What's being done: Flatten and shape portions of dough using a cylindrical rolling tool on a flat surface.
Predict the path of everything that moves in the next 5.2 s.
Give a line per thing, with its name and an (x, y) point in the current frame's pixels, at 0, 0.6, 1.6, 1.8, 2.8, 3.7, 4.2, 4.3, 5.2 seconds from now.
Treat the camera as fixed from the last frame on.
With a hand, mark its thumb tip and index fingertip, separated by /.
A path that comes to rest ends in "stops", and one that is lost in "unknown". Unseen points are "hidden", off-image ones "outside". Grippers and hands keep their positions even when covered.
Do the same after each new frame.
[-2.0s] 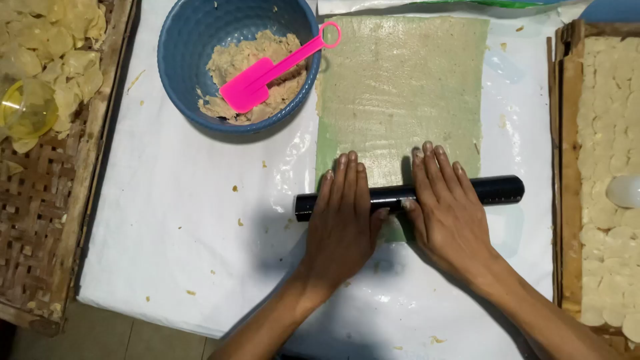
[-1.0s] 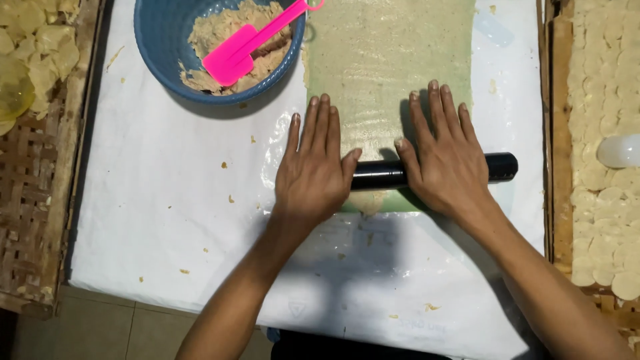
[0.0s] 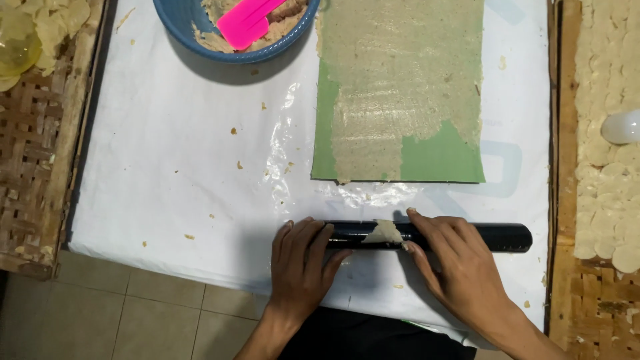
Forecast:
black rolling pin: (412, 236) (411, 237) (403, 167) (403, 149) (400, 142) (403, 233) stops
small dough scrap: (384, 233) (388, 205) hidden hidden hidden hidden hidden hidden hidden
small dough scrap: hidden hidden hidden hidden hidden (391, 225) (389, 217) (406, 180) (407, 140)
left hand: (349, 248)/(329, 226) (350, 249)/(331, 226) (366, 179)/(363, 143) (387, 158)/(360, 101) (375, 134)/(349, 89) (354, 245)/(342, 224) stops
right hand: (408, 246)/(412, 210) (401, 211)/(391, 187) (421, 154)/(420, 128) (422, 118)/(427, 75) (420, 111)/(435, 70) (422, 246)/(424, 202) (410, 225)/(408, 196) (424, 185)/(417, 159) (430, 156)/(403, 117)

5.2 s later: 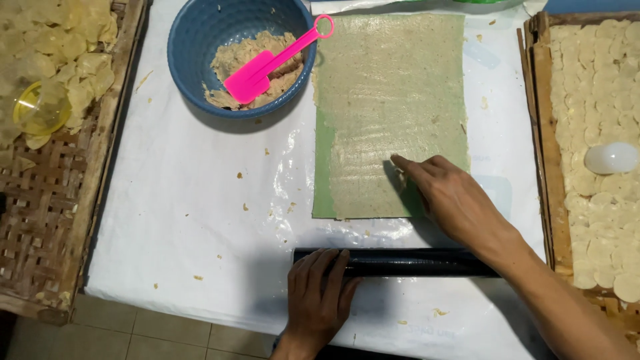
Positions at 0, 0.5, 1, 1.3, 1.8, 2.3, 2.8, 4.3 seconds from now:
black rolling pin: (405, 262) (406, 265) (398, 266) (396, 267) (396, 267) (406, 236) (399, 164) (403, 187)
left hand: (359, 275)/(345, 252) (381, 283)/(380, 259) (364, 273)/(365, 256) (354, 265)/(354, 261) (358, 278)/(355, 261) (369, 240)/(374, 209) (382, 169)/(361, 129) (392, 188)/(363, 137)
right hand: (424, 188)/(397, 154) (400, 179)/(404, 171) (394, 223)/(387, 203) (370, 235)/(363, 222) (343, 234)/(332, 219) (452, 212)/(450, 188) (426, 141)/(429, 113) (433, 172)/(448, 128)

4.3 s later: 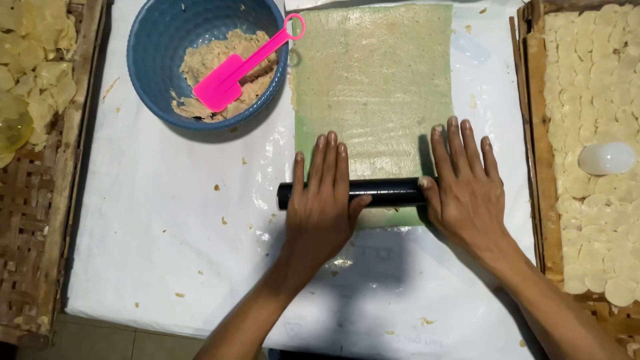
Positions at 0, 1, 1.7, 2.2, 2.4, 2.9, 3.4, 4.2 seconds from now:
black rolling pin: (388, 193) (397, 269) (399, 274) (401, 273) (400, 274) (402, 261) (387, 198) (394, 232)
left hand: (376, 196)/(343, 143) (370, 284)/(357, 261) (372, 287)/(359, 263) (373, 288)/(359, 265) (373, 289)/(359, 264) (365, 275)/(358, 243) (374, 204)/(340, 155) (361, 239)/(358, 209)
right hand: (419, 176)/(433, 129) (417, 263)/(415, 241) (404, 237)/(408, 232) (405, 214)/(411, 211) (399, 212)/(403, 197) (418, 221)/(412, 199) (410, 164)/(411, 133) (420, 242)/(423, 193)

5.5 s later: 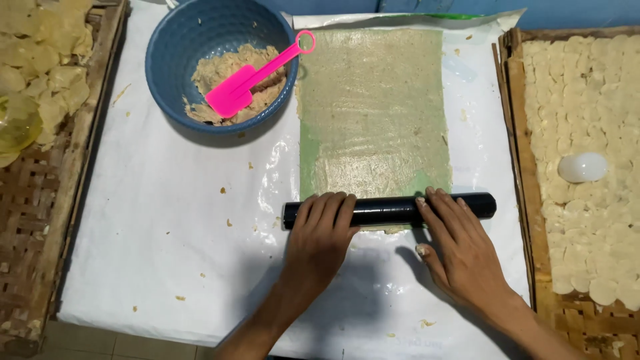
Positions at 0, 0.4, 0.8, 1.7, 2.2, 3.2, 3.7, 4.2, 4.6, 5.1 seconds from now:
black rolling pin: (389, 211) (380, 181) (360, 145) (353, 143) (361, 144) (356, 142) (348, 144) (361, 144) (363, 151) (386, 145)
pink spatula: (256, 78) (256, 78) (251, 61) (254, 9) (251, 7) (241, 59) (267, 57) (264, 54) (285, 26) (559, 221)
lump of dough: hidden hidden hidden hidden hidden hidden hidden (233, 66) (242, 8) (514, 179)
left hand: (361, 226)/(351, 196) (351, 198)/(343, 165) (311, 134)/(298, 115) (305, 121)/(262, 96) (304, 121)/(262, 94) (311, 129)/(267, 99) (304, 129)/(263, 94) (307, 128)/(267, 96) (305, 124)/(257, 90) (333, 139)/(322, 118)
right hand: (416, 243)/(421, 199) (381, 199)/(379, 152) (266, 60)/(259, 42) (258, 4)/(302, 15) (246, 16)/(275, 2) (259, 56)/(272, 58) (274, 73)/(293, 73) (267, 61)/(288, 71) (284, 22)/(313, 57) (550, 233)/(543, 239)

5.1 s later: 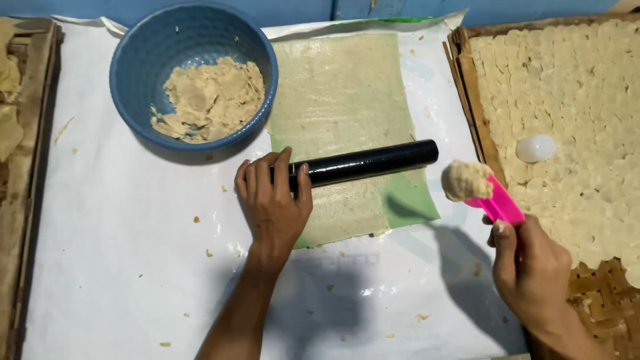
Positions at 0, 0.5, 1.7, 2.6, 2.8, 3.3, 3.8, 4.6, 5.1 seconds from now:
black rolling pin: (352, 166) (357, 167) (361, 168) (358, 166) (356, 166) (357, 166) (357, 166) (346, 165) (367, 142)
pink spatula: (508, 212) (458, 214) (453, 213) (450, 209) (498, 206) (459, 205) (470, 193) (177, 85) (177, 85)
lump of dough: (466, 181) (419, 189) (419, 193) (415, 190) (474, 175) (418, 195) (401, 207) stops
left hand: (301, 167)/(288, 149) (307, 170)/(299, 159) (311, 170)/(302, 162) (311, 171)/(301, 163) (310, 171)/(301, 163) (310, 170)/(301, 162) (310, 170)/(300, 162) (303, 195)/(303, 164) (319, 185)/(300, 154)
right hand: (504, 224)/(499, 229) (465, 232)/(472, 229) (456, 223)/(463, 213) (451, 223)/(456, 190) (491, 214)/(495, 200) (454, 199)/(463, 214) (422, 212)/(475, 206) (262, 122)/(259, 89) (409, 224)/(408, 208)

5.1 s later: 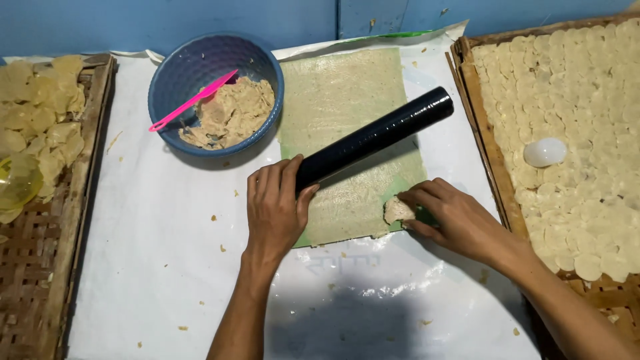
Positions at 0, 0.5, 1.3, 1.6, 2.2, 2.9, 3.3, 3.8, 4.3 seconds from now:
black rolling pin: (362, 143) (365, 147) (380, 178) (375, 169) (375, 142) (368, 146) (370, 154) (377, 158) (375, 156)
lump of dough: (399, 210) (397, 182) stops
left hand: (319, 184)/(302, 155) (326, 184)/(309, 156) (361, 191)/(358, 160) (357, 148)/(339, 129) (360, 161)/(357, 130) (352, 122)/(323, 98) (368, 158)/(338, 128) (380, 169)/(351, 139) (375, 162)/(351, 132)
right hand: (411, 223)/(411, 208) (394, 202)/(408, 187) (409, 156)/(404, 135) (404, 120)/(409, 93) (430, 99)/(427, 106) (397, 103)/(397, 80) (409, 121)/(408, 88) (422, 146)/(424, 111) (417, 144)/(418, 107)

